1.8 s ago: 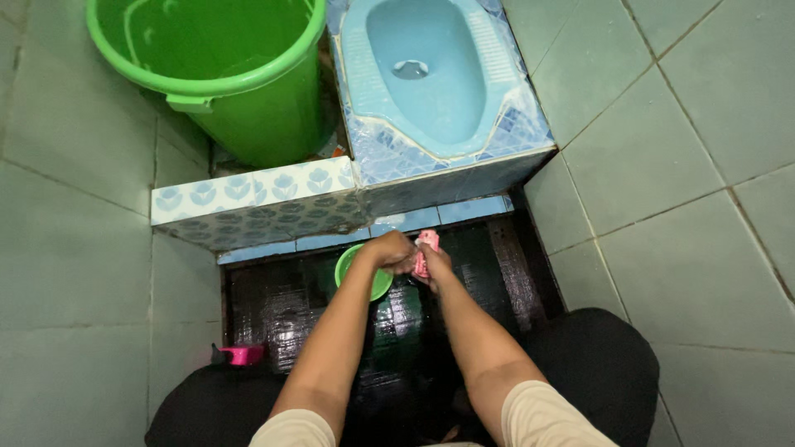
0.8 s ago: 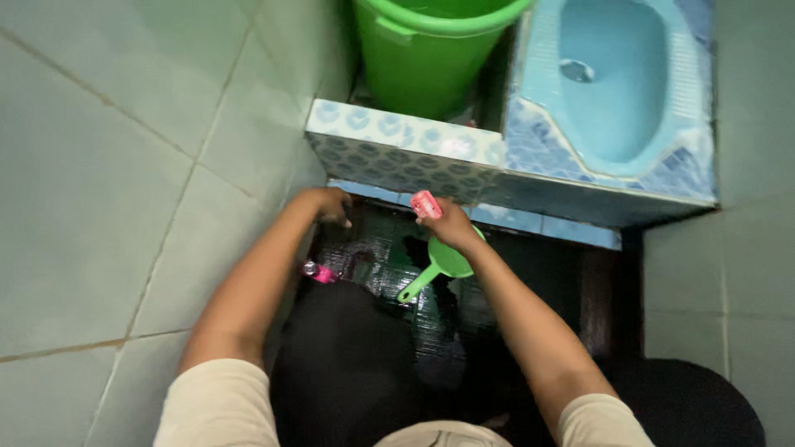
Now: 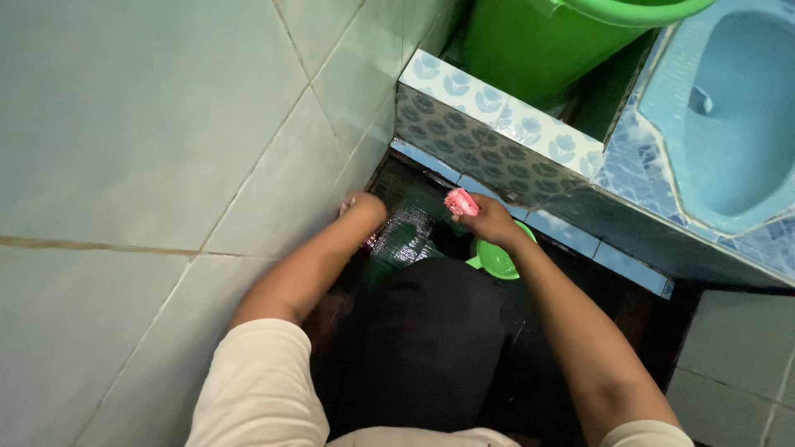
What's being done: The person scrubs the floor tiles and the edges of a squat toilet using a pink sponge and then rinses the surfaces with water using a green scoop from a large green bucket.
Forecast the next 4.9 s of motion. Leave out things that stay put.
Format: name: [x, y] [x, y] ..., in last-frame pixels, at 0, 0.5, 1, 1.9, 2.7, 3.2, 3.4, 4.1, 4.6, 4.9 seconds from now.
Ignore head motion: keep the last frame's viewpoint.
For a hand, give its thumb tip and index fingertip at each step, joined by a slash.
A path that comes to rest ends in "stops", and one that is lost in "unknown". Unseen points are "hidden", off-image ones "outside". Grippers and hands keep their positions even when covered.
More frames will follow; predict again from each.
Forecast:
pink scrub brush: [461, 204] [508, 215] [644, 237] [709, 193] [687, 212] [695, 202] [688, 194] [696, 168] [710, 186] [742, 187]
pink pump soap bottle: [373, 243] [387, 236] [582, 250] [748, 231] hidden hidden hidden hidden [733, 203] [727, 212]
left hand: [369, 233]/[360, 225] [395, 217]/[400, 204] [570, 220]/[575, 218] [706, 195]/[747, 172] [699, 184]/[690, 167] [700, 184]/[693, 166] [704, 184]/[693, 165] [695, 189]/[690, 171] [697, 183]/[697, 167] [705, 190]/[700, 165]
right hand: [456, 221]/[456, 206] [496, 226]/[498, 216] [670, 240]/[640, 216] [738, 184]/[709, 177] [704, 199]/[687, 194] [715, 190]/[697, 171] [707, 184]/[693, 171] [714, 160]/[709, 156] [744, 185]/[723, 176] [747, 196]/[781, 202]

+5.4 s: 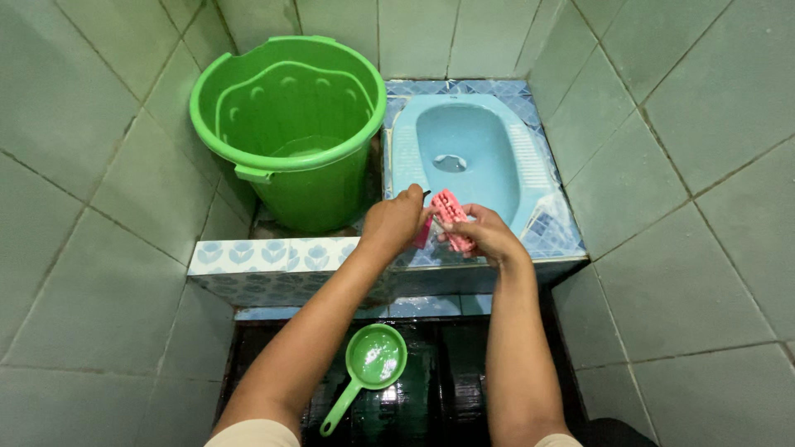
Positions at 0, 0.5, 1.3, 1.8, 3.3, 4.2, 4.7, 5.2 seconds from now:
pink scrub brush: [452, 221] [442, 224] [439, 213] [435, 200] [431, 216] [311, 342] [342, 276] [524, 243]
pink pump soap bottle: [424, 231] [421, 238] hidden hidden [389, 264] [269, 358] [252, 372] [252, 372]
left hand: [432, 211]/[411, 202] [427, 208]/[413, 200] [428, 205]/[414, 197] [428, 208]/[416, 196] [396, 251]/[380, 230] [255, 355]/[254, 342] [297, 308]/[298, 297] [405, 295]/[413, 284]
right hand: [449, 227]/[449, 222] [438, 222]/[433, 209] [447, 199]/[429, 209] [443, 186]/[429, 192] [439, 199]/[410, 215] [310, 328]/[299, 335] [346, 261]/[327, 269] [542, 235]/[523, 223]

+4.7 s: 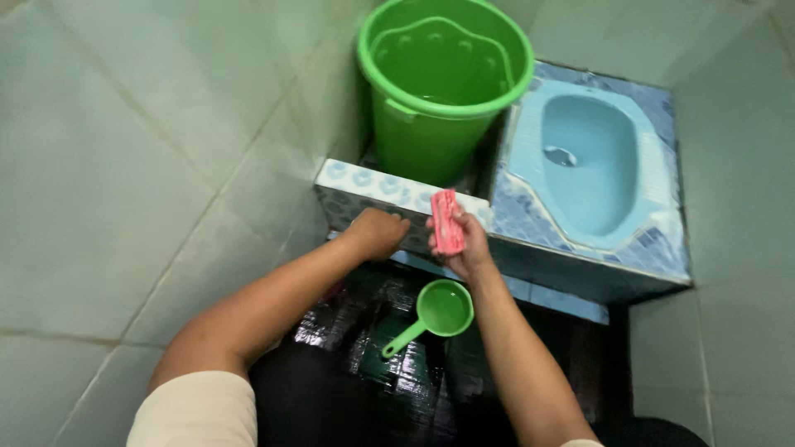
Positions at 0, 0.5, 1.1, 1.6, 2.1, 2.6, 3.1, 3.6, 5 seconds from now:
pink scrub brush: [447, 222] [618, 250] [638, 290] [624, 325] [572, 308] [555, 305] [535, 307] [540, 303] [576, 318]
left hand: [394, 240]/[397, 231] [496, 258]/[505, 251] [561, 275]/[575, 267] [542, 309]/[546, 308] [515, 306]/[530, 295] [522, 301]/[523, 297] [525, 307]/[525, 303] [528, 309]/[526, 303] [490, 295]/[494, 290]
right hand: [456, 210]/[435, 213] [641, 247]/[625, 231] [664, 302]/[649, 281] [643, 341]/[637, 325] [555, 308]/[581, 305] [540, 313]/[562, 297] [529, 317]/[548, 301] [533, 312]/[548, 293] [563, 320]/[586, 315]

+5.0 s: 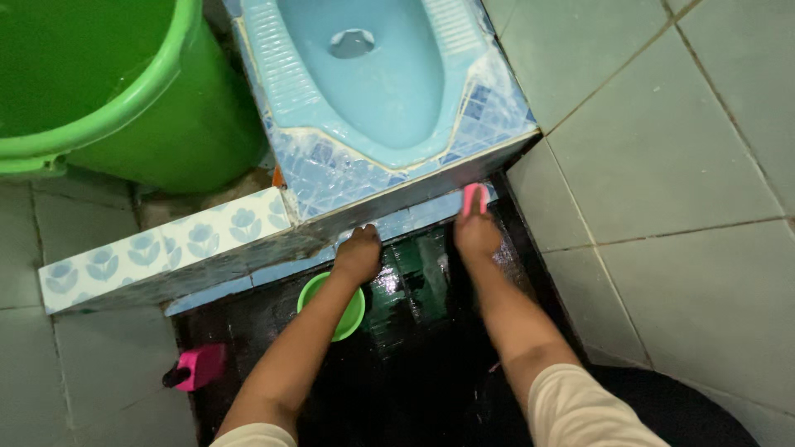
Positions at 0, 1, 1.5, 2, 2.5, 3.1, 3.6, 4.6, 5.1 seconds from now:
pink scrub brush: [473, 201] [397, 230] [361, 246] [399, 229] [444, 211] [434, 216] [363, 244] [430, 215] [348, 247]
green water scoop: [330, 307] [330, 307] [330, 307] [330, 307] [330, 307] [332, 316] [338, 319] [353, 344] [374, 326]
left hand: [372, 255]/[374, 244] [345, 262]/[342, 255] [340, 265]/[340, 255] [337, 266]/[340, 258] [335, 272]/[333, 269] [332, 284]/[316, 291] [336, 286]/[322, 298] [353, 316]/[350, 312] [368, 278]/[355, 284]
right hand: [462, 212]/[481, 190] [393, 245]/[400, 216] [367, 257]/[365, 228] [388, 240]/[400, 210] [430, 222]/[449, 195] [419, 231]/[431, 203] [367, 259]/[359, 232] [429, 230]/[430, 202] [363, 262]/[342, 242]

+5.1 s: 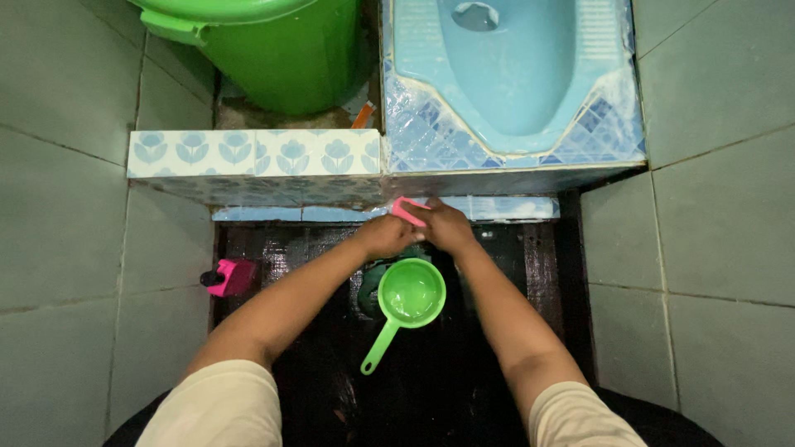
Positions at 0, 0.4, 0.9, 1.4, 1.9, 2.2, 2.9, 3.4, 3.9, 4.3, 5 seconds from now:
pink scrub brush: [410, 212] [456, 206] [385, 211] [410, 207] [366, 212] [358, 217] [346, 216] [365, 210] [369, 208] [318, 209] [289, 204]
left hand: [419, 248]/[403, 250] [423, 233]/[434, 211] [374, 236]/[371, 231] [396, 235]/[395, 232] [343, 226]/[341, 223] [342, 235]/[331, 239] [332, 229]/[331, 228] [344, 220]/[343, 227] [354, 223]/[347, 222] [307, 217]/[294, 219] [287, 212]/[269, 202]
right hand: [419, 232]/[406, 206] [455, 220]/[453, 205] [400, 225]/[389, 214] [423, 207]/[426, 204] [375, 214]/[388, 208] [379, 210]/[386, 210] [370, 217]/[376, 208] [393, 213]/[396, 213] [392, 213]/[402, 208] [346, 215]/[356, 217] [328, 199]/[329, 197]

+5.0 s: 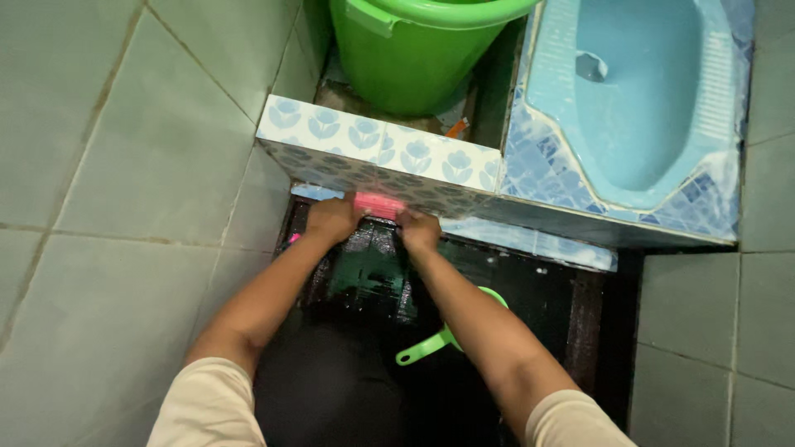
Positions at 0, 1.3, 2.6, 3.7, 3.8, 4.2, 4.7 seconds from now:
pink scrub brush: [379, 206] [439, 238] [373, 265] stops
green water scoop: [473, 319] [473, 319] [472, 328] [489, 295] [490, 298] [498, 306] [499, 293]
left hand: [366, 211]/[349, 197] [417, 233]/[400, 244] [439, 299]/[440, 281] [423, 300]/[451, 277] [419, 296]/[447, 274] [413, 291]/[430, 274] [432, 283]/[445, 269]
right hand: [402, 209]/[401, 207] [441, 246]/[452, 246] [459, 327]/[461, 318] [464, 290]/[474, 282] [465, 294]/[475, 286] [461, 342]/[490, 331] [525, 318]/[523, 304]

